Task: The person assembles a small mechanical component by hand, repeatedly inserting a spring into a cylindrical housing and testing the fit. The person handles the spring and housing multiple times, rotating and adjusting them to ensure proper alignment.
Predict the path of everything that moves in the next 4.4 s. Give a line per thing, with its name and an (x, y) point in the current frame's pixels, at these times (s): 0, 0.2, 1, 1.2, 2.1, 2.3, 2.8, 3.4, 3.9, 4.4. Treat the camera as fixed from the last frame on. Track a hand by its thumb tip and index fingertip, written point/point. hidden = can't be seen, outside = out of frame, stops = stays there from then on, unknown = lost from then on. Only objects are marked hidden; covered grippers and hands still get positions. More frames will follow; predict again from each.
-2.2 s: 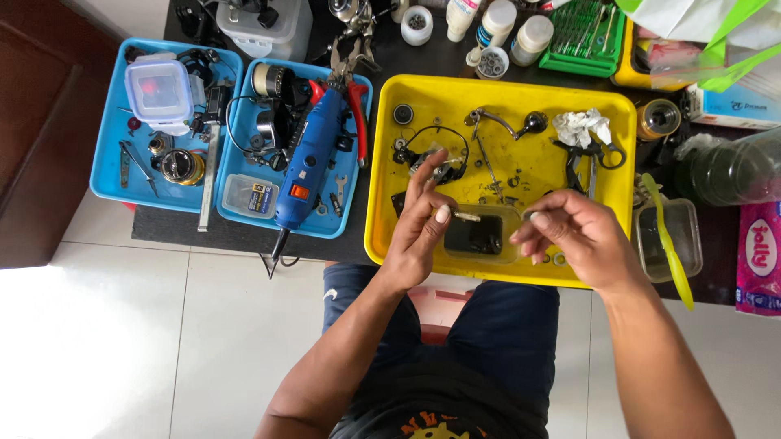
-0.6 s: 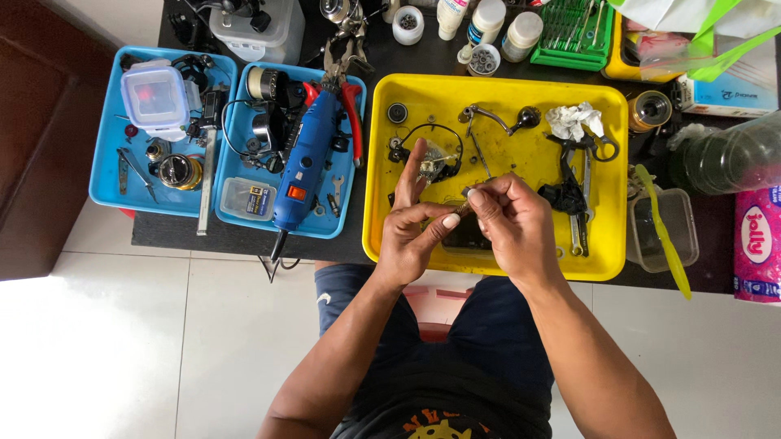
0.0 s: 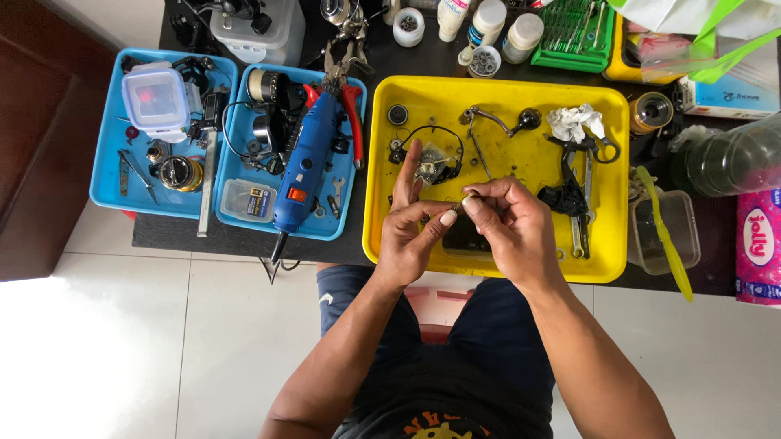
small brass cylindrical shaft: (461, 206) (465, 203) (465, 202) (465, 203) (466, 203) (469, 199) (465, 204) (469, 201) (480, 204) (484, 211)
small metal spring ring: (470, 194) (471, 196) hidden hidden hidden (474, 192) hidden hidden (511, 200) (490, 206)
left hand: (452, 212)/(461, 206) (454, 213)/(462, 204) (458, 211)/(465, 205) (457, 212)/(464, 204) (460, 210)/(467, 204) (458, 208)/(467, 204) (459, 212)/(464, 206) (461, 208)/(469, 201) (471, 218)/(474, 206) (479, 227)/(481, 216)
right hand: (468, 202)/(468, 188) (465, 206)/(467, 188) (473, 196)/(469, 187) (474, 195)/(470, 188) (480, 193)/(475, 188) (466, 204)/(469, 187) (474, 197)/(470, 191) (481, 194)/(475, 193) (516, 210)/(516, 190) (482, 222)/(482, 207)

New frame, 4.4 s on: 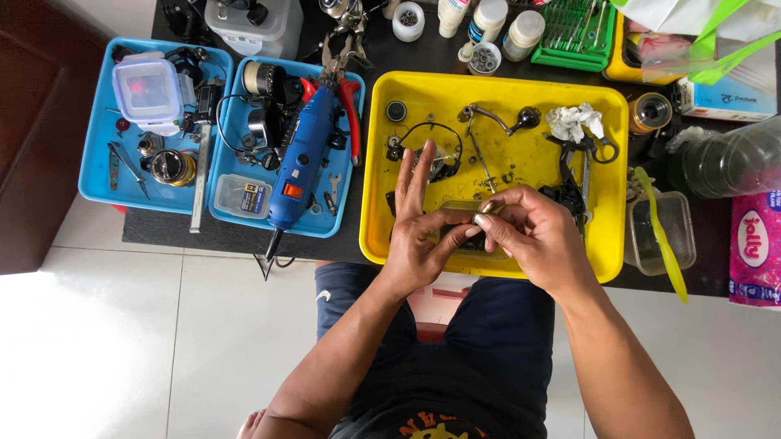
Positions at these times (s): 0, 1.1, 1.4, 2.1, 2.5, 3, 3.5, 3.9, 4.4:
small metal spring ring: (489, 206) (488, 201) (484, 201) (481, 199) (481, 194) (480, 196) (477, 196) (506, 200) hidden
left hand: (478, 227)/(480, 216) (476, 221)/(472, 212) (475, 221)/(471, 212) (472, 219)/(467, 210) (472, 219)/(466, 211) (471, 216)/(468, 209) (469, 217)/(466, 212) (479, 221)/(476, 213) (464, 230)/(465, 222)
right hand: (481, 222)/(481, 206) (479, 213)/(479, 203) (473, 212)/(475, 199) (475, 208)/(472, 201) (482, 200)/(473, 197) (477, 205)/(474, 197) (470, 212)/(470, 202) (517, 202)/(511, 188) (512, 221)/(516, 217)

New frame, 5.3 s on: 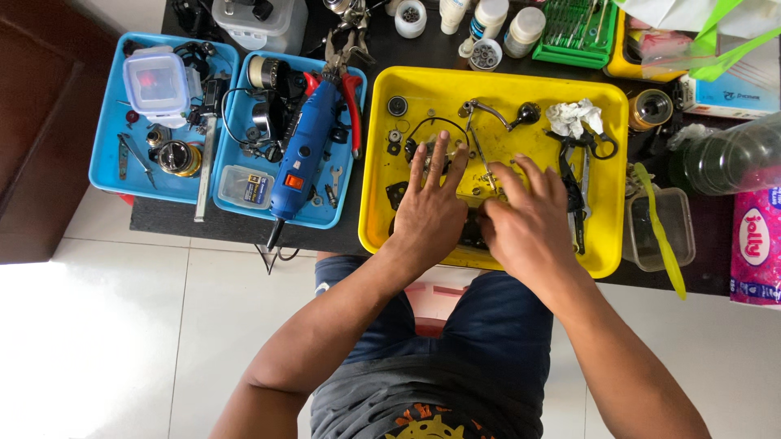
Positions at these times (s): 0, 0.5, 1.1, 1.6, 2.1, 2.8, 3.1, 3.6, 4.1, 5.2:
small brass cylindrical shaft: hidden hidden (481, 215) (487, 205) (480, 194) (497, 194) (491, 200) (489, 198) (489, 195) (492, 185)
small metal spring ring: hidden hidden hidden (495, 198) (514, 189) (503, 189) (499, 189) (497, 184) stops
left hand: (455, 218)/(450, 216) (477, 228)/(474, 214) (479, 225)/(480, 214) (479, 219)/(482, 210) (469, 203)/(480, 202) (482, 208)/(485, 207) (484, 207)/(490, 206) (480, 208)/(481, 207) stops
right hand: (492, 221)/(491, 214) (485, 224)/(484, 197) (491, 213)/(484, 199) (487, 210)/(488, 204) (523, 193)/(526, 190) (491, 204)/(493, 185) (497, 196)/(495, 184) (500, 183)/(491, 188) (505, 184)/(496, 189) (493, 191)/(491, 188)

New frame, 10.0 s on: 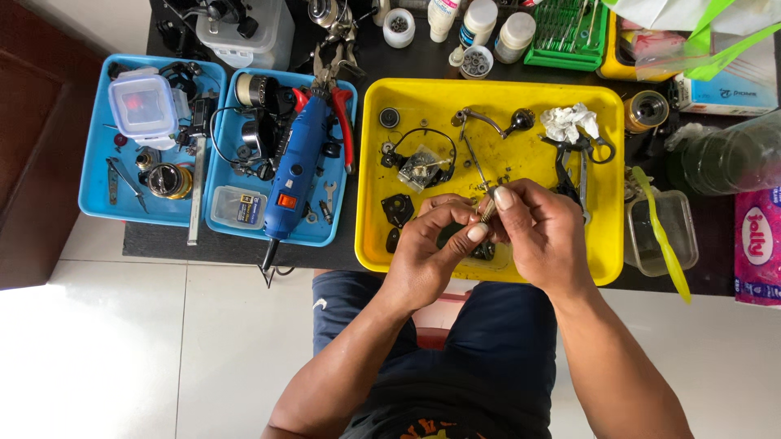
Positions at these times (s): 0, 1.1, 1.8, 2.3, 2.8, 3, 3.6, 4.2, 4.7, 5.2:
left hand: (479, 228)/(477, 224) (482, 225)/(487, 236) (475, 223)/(486, 243) (484, 232)/(487, 246) (479, 227)/(482, 241) (489, 232)/(487, 240) (487, 230)/(484, 231) (483, 229)/(480, 228) stops
right hand: (498, 199)/(487, 214) (488, 199)/(480, 215) (481, 202)/(472, 211) (487, 210)/(479, 218) (489, 210)/(479, 219) (494, 202)/(482, 219) (500, 197)/(485, 214) (492, 212)/(479, 209) (488, 216)/(482, 212) (481, 211)/(472, 213)

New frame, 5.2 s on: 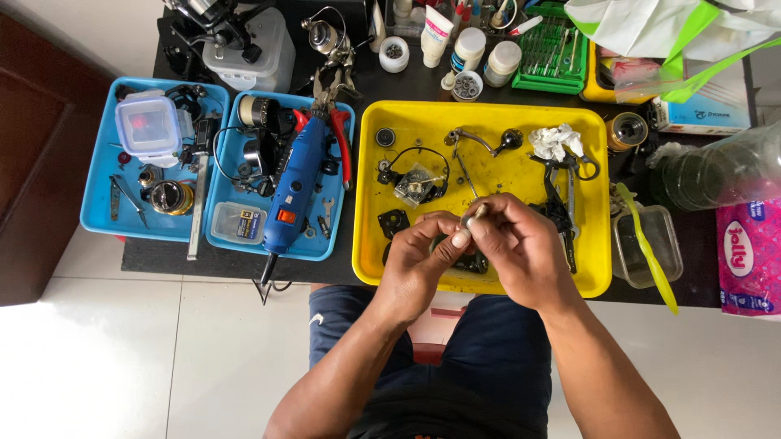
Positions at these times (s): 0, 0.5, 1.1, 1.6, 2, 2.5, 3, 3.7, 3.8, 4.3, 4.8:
small brass cylindrical shaft: (476, 216) (477, 223) (475, 222) (477, 212) (471, 222) (474, 224) (476, 223) (471, 222) (470, 225) (485, 234) (483, 236)
small metal spring ring: (481, 210) (478, 206) (477, 205) (481, 206) hidden hidden hidden (477, 209) (477, 212) (491, 223) (489, 228)
left hand: (468, 235)/(469, 240) (482, 238)/(485, 252) (478, 236)/(479, 250) (469, 233)/(470, 235) (476, 236)/(475, 239) (476, 236)/(475, 239) (484, 238)/(485, 250) (462, 233)/(475, 254) (462, 233)/(481, 255) (474, 245)/(486, 268) (476, 251)/(486, 274)
right hand: (473, 224)/(464, 227) (487, 210)/(475, 227) (483, 209)/(470, 226) (476, 220)/(472, 226) (485, 216)/(474, 219) (479, 215)/(468, 224) (490, 210)/(480, 233) (547, 181)/(526, 196) (547, 188)/(530, 198) (483, 247)/(489, 238) (476, 241)/(474, 230)

